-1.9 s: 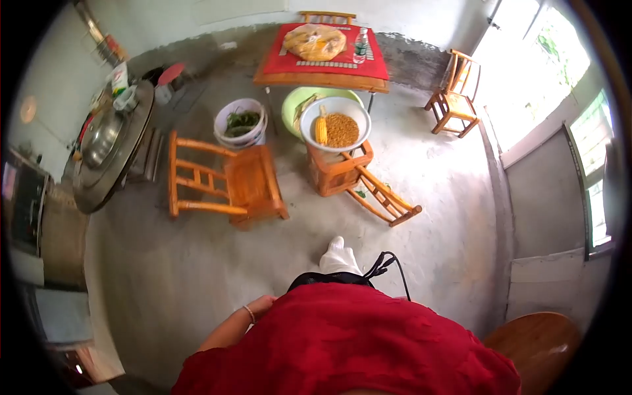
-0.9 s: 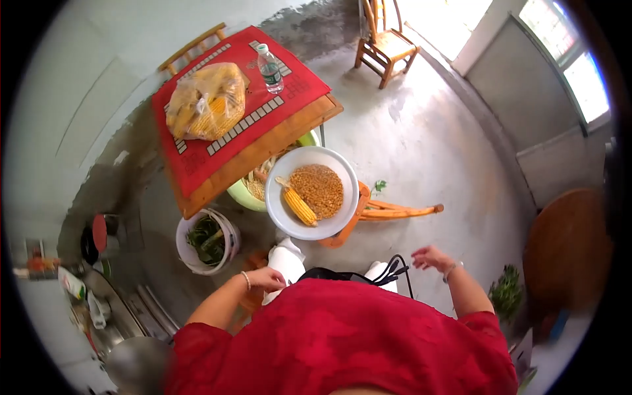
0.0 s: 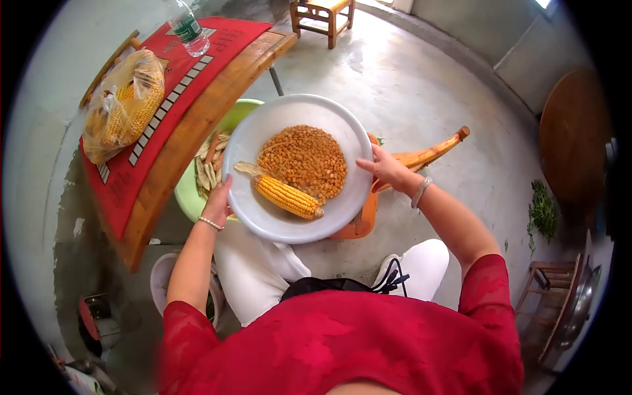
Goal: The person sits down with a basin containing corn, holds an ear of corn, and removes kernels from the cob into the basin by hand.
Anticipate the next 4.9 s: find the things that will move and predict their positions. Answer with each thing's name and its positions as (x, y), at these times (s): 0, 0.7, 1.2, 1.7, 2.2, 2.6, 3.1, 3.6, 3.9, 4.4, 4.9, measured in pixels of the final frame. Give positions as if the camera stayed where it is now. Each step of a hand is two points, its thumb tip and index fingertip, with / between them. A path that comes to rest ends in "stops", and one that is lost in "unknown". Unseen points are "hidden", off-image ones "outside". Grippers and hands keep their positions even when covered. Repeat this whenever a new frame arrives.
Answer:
yellow ear of corn: (287, 197) (287, 197) (287, 197) (287, 197) (289, 211) (306, 200) (310, 207) (318, 210) stops
white basin of corn kernels: (298, 169) (299, 163) (306, 185) stops
small wooden chair: (380, 178) (379, 181) (385, 194) (386, 184) stops
left hand: (228, 176)/(236, 178) (248, 192)/(255, 186) (256, 216)/(262, 209) (220, 215)/(227, 209) (250, 201)/(253, 195) (260, 191)/(273, 182) (271, 194)/(284, 178) (281, 196)/(287, 178) (278, 187)/(288, 176) (278, 183)/(288, 179) (277, 174)/(287, 175)
right hand: (359, 159)/(361, 150) (358, 207)/(360, 198) (366, 221)/(369, 214) (376, 200)/(376, 202) (303, 227)/(308, 215) (310, 227)/(308, 204) (312, 236)/(313, 199) (323, 231)/(317, 197) (331, 225)/(314, 205) (327, 223)/(313, 209) (321, 215)/(312, 206)

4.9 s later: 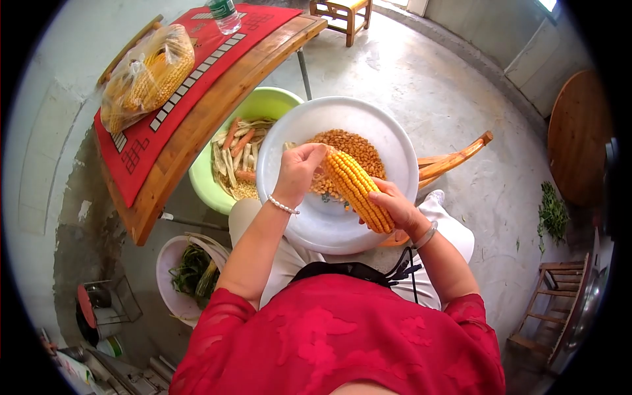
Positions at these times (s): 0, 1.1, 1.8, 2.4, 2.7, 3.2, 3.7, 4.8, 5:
yellow ear of corn: (357, 190) (369, 187) (366, 191) (358, 189) (370, 190) (376, 196) (371, 194) (381, 195) (381, 195)
left hand: (322, 146)/(331, 151) (327, 149)/(339, 144) (338, 152)/(343, 151) (328, 142)/(336, 152) (335, 155)/(339, 153) (347, 153)/(352, 146) (344, 146)/(349, 147) (350, 154)/(356, 147) (353, 154)/(361, 149)
right hand: (367, 193)/(353, 188) (386, 178)/(360, 187) (364, 220)/(373, 179) (359, 216)/(363, 184) (367, 211)/(368, 185) (373, 220)/(371, 187) (368, 218)/(369, 187) (390, 215)/(372, 194) (393, 217)/(372, 194)

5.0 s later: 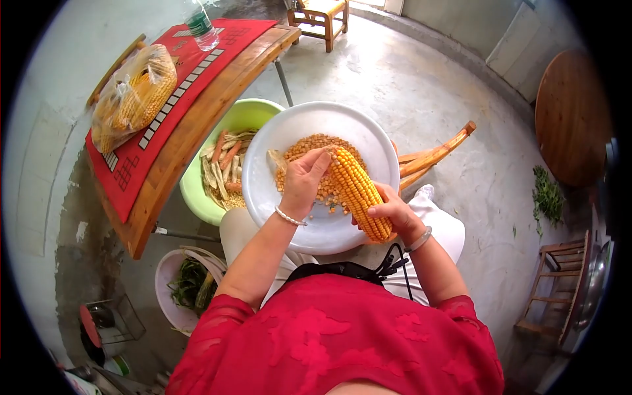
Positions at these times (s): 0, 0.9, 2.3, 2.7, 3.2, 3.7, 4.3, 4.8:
yellow ear of corn: (359, 192) (355, 192) (354, 194) (354, 196) (352, 197) (349, 199) (354, 192) (355, 195)
left hand: (327, 155)/(336, 149) (317, 150)/(329, 148) (326, 162)/(332, 157) (324, 165)/(332, 165) (325, 168)/(333, 169) (316, 165)/(324, 170) (322, 168)/(332, 169) (323, 165)/(332, 168)
right hand: (370, 212)/(350, 192) (361, 209)/(347, 192) (360, 220)/(365, 185) (362, 222)/(364, 195) (359, 224)/(363, 198) (355, 224)/(361, 198) (361, 221)/(370, 178) (360, 223)/(367, 182)

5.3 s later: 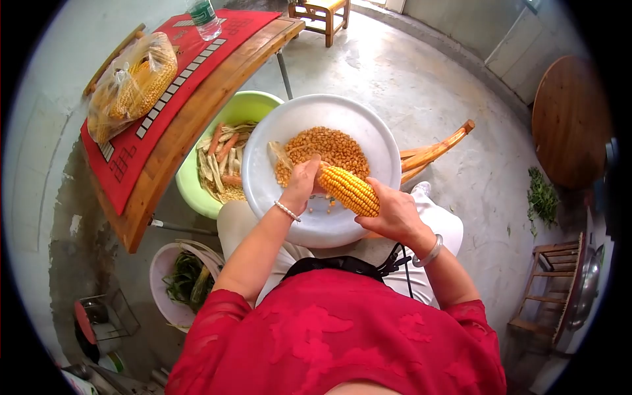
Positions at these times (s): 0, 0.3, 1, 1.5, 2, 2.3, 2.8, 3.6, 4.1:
yellow ear of corn: (352, 192) (358, 186) (356, 194) (351, 200) (348, 179) (337, 182) (325, 190) (328, 204) (327, 204)
left hand: (315, 154)/(329, 167) (318, 159)/(333, 166) (327, 166)/(333, 173) (326, 167)/(331, 177) (333, 170)/(340, 167) (334, 172)/(337, 154) (332, 186)/(332, 169) (339, 204)/(339, 179) (340, 204)/(337, 179)
right hand: (363, 216)/(370, 177) (369, 214)/(379, 177) (367, 221)/(376, 191) (365, 225)/(372, 203) (352, 206)/(369, 171) (347, 211)/(348, 168) (338, 200)/(334, 174) (341, 161)/(336, 173) (342, 156)/(337, 165)

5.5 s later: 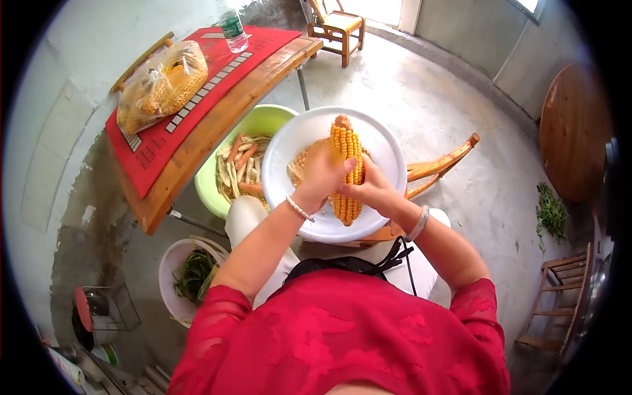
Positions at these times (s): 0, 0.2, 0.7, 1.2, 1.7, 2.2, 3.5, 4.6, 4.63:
yellow ear of corn: (346, 170) (348, 147) (356, 147) (341, 152) (329, 143) (349, 144) (288, 46) hidden hidden
white bucket of green leaves: (194, 278) (194, 278) (194, 278) (202, 284) (167, 231) (163, 224) stops
left hand: (353, 158)/(351, 148) (335, 135)/(337, 128) (208, 293)/(209, 298) (215, 311)/(223, 310) (183, 241)/(189, 242) (233, 247)/(231, 246) (239, 250)/(239, 249) (84, 119)/(91, 109) (82, 113)/(89, 104)
right hand: (336, 185)/(341, 155) (339, 155)/(343, 134) (350, 156)/(353, 135) (335, 161)/(336, 140) (322, 152)/(329, 133) (340, 158)/(346, 135) (274, 63)/(287, 49) unknown

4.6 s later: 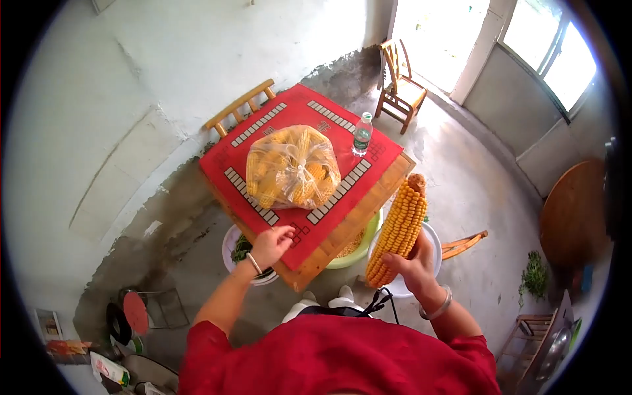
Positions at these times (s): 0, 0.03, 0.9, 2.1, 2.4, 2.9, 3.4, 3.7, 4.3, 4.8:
yellow ear of corn: (398, 231) (400, 233) (310, 170) (398, 188) (422, 191) (393, 170) (432, 208) (464, 242) (481, 257) (464, 260)
left hand: (290, 241)/(292, 231) (287, 235)/(289, 226) (156, 30)/(155, 13) (161, 12)/outside (161, 37)/(159, 21) (164, 7)/outside (230, 67)/(237, 54) (289, 233)/(295, 229) (287, 306)/(288, 306) (335, 314)/(328, 312)
right hand: (382, 257)/(393, 222) (386, 258)/(396, 222) (288, 188)/(313, 168) (379, 187)/(400, 183) (406, 194)/(423, 191) (376, 175)/(400, 170) (413, 209)/(432, 207) (449, 243)/(463, 238) (468, 264)/(480, 253) (454, 269)/(463, 257)

